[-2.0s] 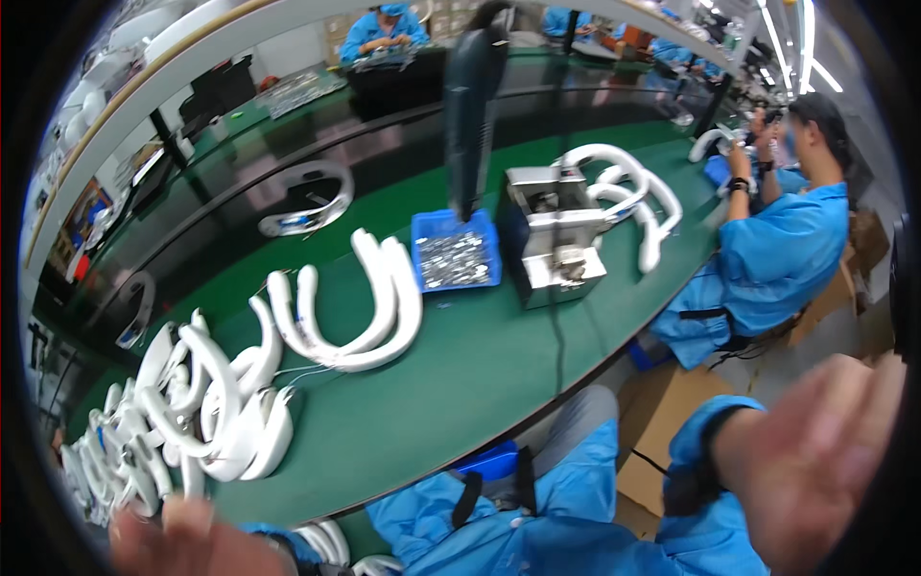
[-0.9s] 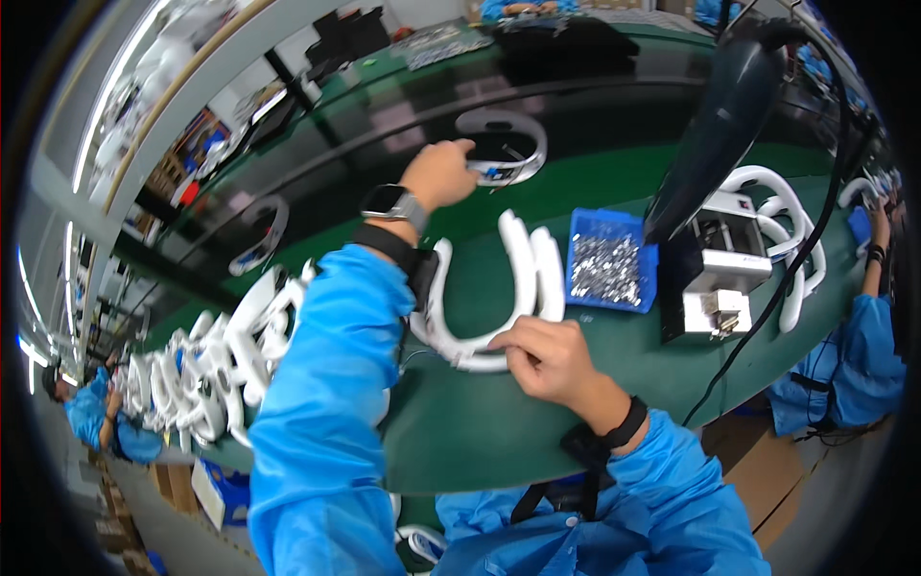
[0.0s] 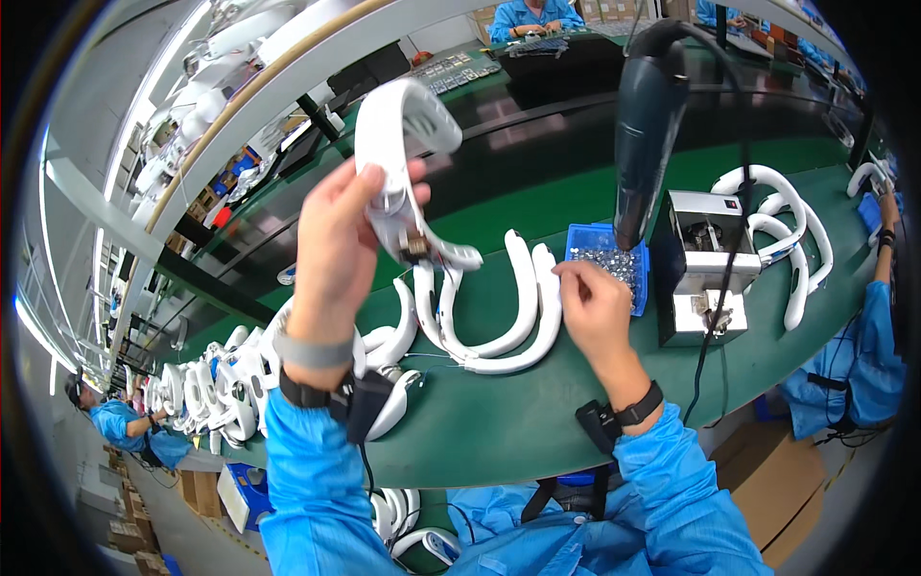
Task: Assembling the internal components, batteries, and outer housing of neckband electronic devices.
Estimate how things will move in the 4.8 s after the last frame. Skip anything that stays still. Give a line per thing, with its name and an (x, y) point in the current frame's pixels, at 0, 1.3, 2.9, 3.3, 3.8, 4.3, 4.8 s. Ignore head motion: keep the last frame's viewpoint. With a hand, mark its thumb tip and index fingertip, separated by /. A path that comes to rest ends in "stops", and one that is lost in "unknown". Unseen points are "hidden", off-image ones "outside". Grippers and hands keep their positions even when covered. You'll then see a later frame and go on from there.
white neckband device with exposed circuit board: (396, 166) (487, 301) (492, 303) (495, 303) (498, 291) (499, 282) (501, 272)
white neckband device with blue battery: (288, 274) (288, 274) (288, 274) (288, 274) (288, 274) (401, 201) (392, 201)
left hand: (377, 166)/(399, 149) (480, 307)/(507, 285) (493, 334)/(506, 298) (499, 331)/(513, 299) (495, 323)/(509, 290) (499, 336)/(476, 273) (506, 331)/(484, 256)
right hand: (570, 275)/(562, 273) (589, 338)/(596, 335) (519, 356)/(507, 337) (519, 351)/(513, 334) (487, 174)/(479, 172) (461, 179)/(447, 176) (448, 188)/(444, 182)

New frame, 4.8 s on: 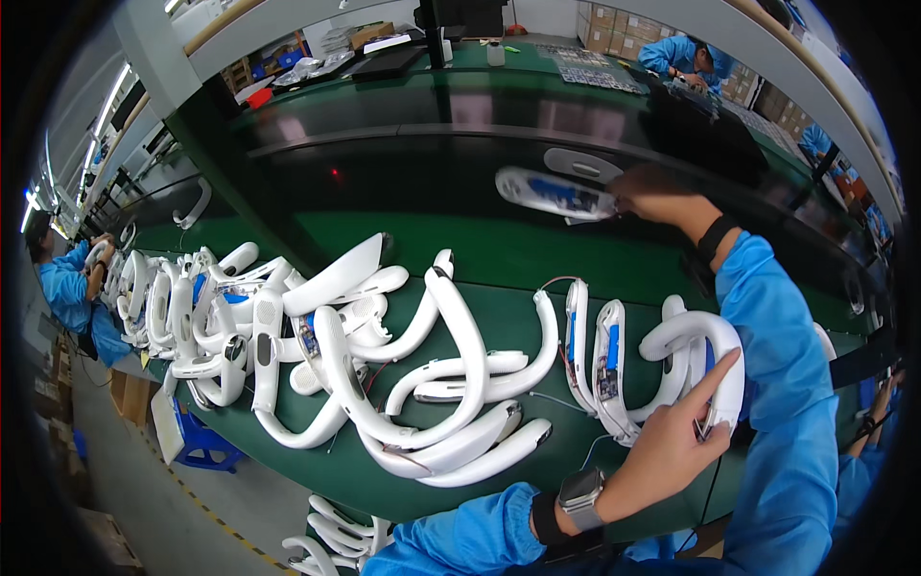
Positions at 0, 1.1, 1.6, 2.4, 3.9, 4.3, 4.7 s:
white neckband device with exposed circuit board: (712, 360) (708, 372) (726, 411) (744, 419) (755, 421) (755, 408) (742, 404)
white neckband device with blue battery: (568, 190) (402, 382) (532, 393) stops
left hand: (721, 430)/(726, 348) (689, 421)/(687, 362) (719, 413)/(730, 365) (725, 406)/(726, 356) (741, 417)/(746, 368) (726, 411)/(726, 362) (716, 403)/(714, 355)
right hand: (622, 208)/(619, 198) (459, 427)/(409, 378) (798, 447)/(785, 442) (715, 371)/(714, 369) (727, 376)/(729, 377) (724, 377)/(727, 373) (732, 376)/(736, 376)

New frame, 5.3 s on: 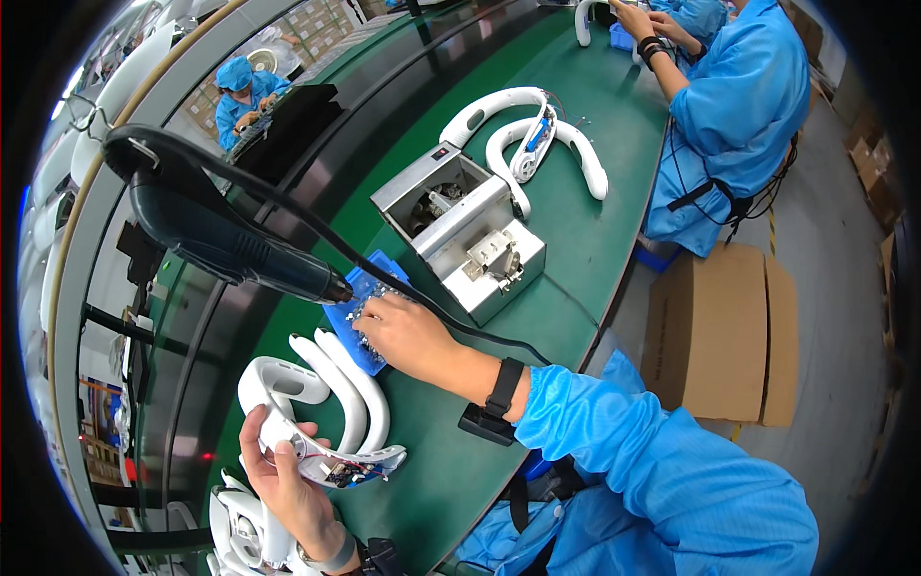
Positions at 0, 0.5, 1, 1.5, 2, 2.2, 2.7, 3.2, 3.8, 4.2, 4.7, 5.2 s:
white neckband device with exposed circuit board: (281, 418) (273, 435) (358, 402) (360, 397) (386, 406) stops
left hand: (280, 437)/(257, 407) (284, 451)/(262, 402) (389, 435)/(345, 372) (396, 433)/(331, 386) (395, 439)/(340, 397) (442, 423)/(408, 376) (484, 324)/(434, 293) (479, 296)/(429, 280) (489, 328)/(455, 299) (503, 278)/(461, 251) (522, 265)/(489, 258) (517, 285)/(474, 256)
right hand: (373, 337)/(365, 330) (370, 336)/(359, 335) (506, 408)/(479, 429) (565, 228)/(553, 214) (546, 252)/(530, 227) (543, 265)/(528, 229) (522, 271)/(512, 204) (516, 230)/(504, 205) (498, 173)/(479, 190) (498, 162)/(479, 183) (498, 181)/(482, 197) (487, 178)/(472, 196)

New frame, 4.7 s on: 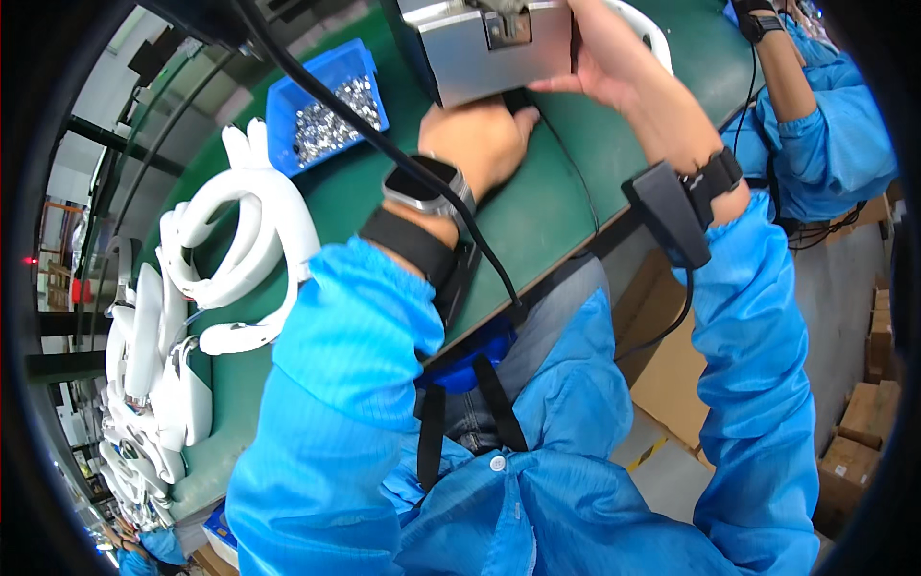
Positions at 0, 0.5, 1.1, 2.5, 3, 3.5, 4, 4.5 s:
white neckband device with exposed circuit board: (285, 223) (285, 223) (285, 223) (285, 223) (285, 223) (262, 196) (124, 254) (140, 240)
silver and black screw feeder machine: (486, 43) (476, 35) (470, 12) (439, 9) stops
left hand: (540, 119)/(502, 98) (524, 135)/(484, 82) (542, 172)/(494, 115) (413, 287)/(414, 202) (218, 280)/(219, 266) (300, 238)/(279, 248) (93, 251)/(140, 213) (122, 255)/(151, 217)
right hand: outside/(524, 14) outside/(511, 9) (556, 23)/(526, 41) (586, 121)/(578, 119) (538, 238)/(503, 240) (370, 203)/(359, 195) (385, 178)/(390, 170) (355, 121)/(358, 117)

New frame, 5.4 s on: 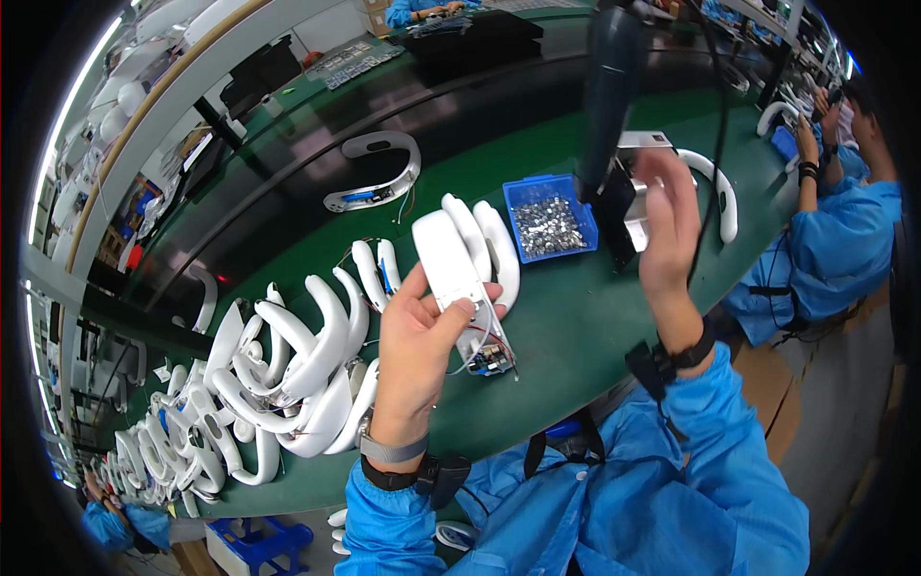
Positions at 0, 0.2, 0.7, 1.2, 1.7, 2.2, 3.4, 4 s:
white neckband device with exposed circuit board: (455, 281) (452, 275) (458, 281) (465, 277) (465, 273) (485, 337) (477, 291) (472, 303)
dark corded electric screwdriver: (610, 94) (585, 97) (651, 209) (622, 213) (642, 109) (585, 67) (533, 133) (490, 162)
left hand: (469, 300)/(460, 253) (465, 297)/(456, 245) (469, 300)/(430, 239) (476, 295)/(450, 233) (489, 309)/(501, 282) (491, 311)/(484, 306) (488, 307)/(449, 237) (479, 302)/(441, 230)
right hand: (647, 190)/(643, 150) (610, 96)/(578, 54) (595, 226)/(605, 200) (577, 231)/(584, 213) (591, 125)/(515, 38) (448, 168)/(427, 54) (610, 75)/(469, 58) (566, 109)/(421, 114)

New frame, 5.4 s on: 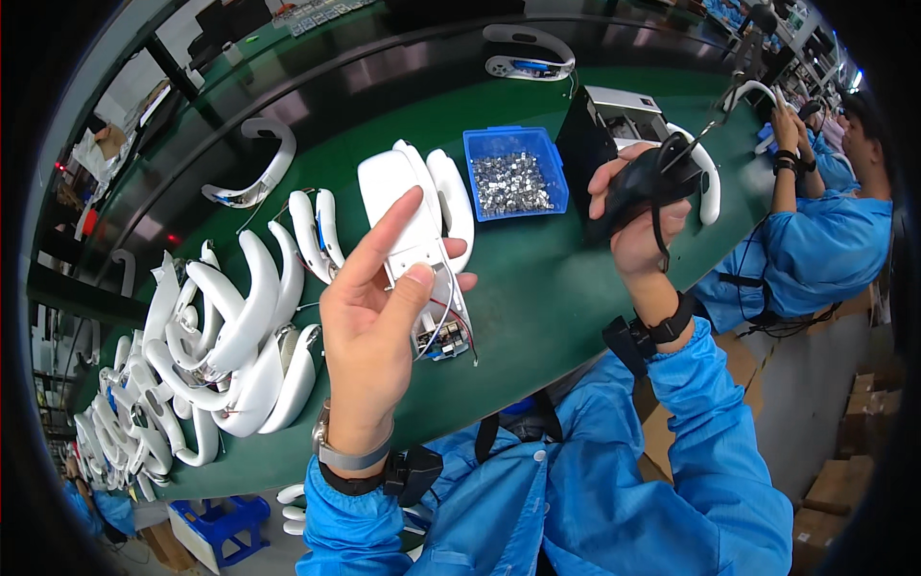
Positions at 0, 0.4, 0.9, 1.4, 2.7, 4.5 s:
white neckband device with exposed circuit board: (409, 245) (409, 227) (414, 236) (413, 224) (416, 228) (389, 263)
dark corded electric screwdriver: (643, 184) (639, 173) (742, 101) (767, 116) (622, 52) outside
left hand: (424, 269)/(421, 202) (431, 264)/(465, 242) (492, 301)/(481, 263) (491, 295)/(476, 284) (468, 289)/(436, 210) (419, 362)/(408, 236)
right hand: (692, 209)/(616, 151) (688, 182)/(615, 136) unknown

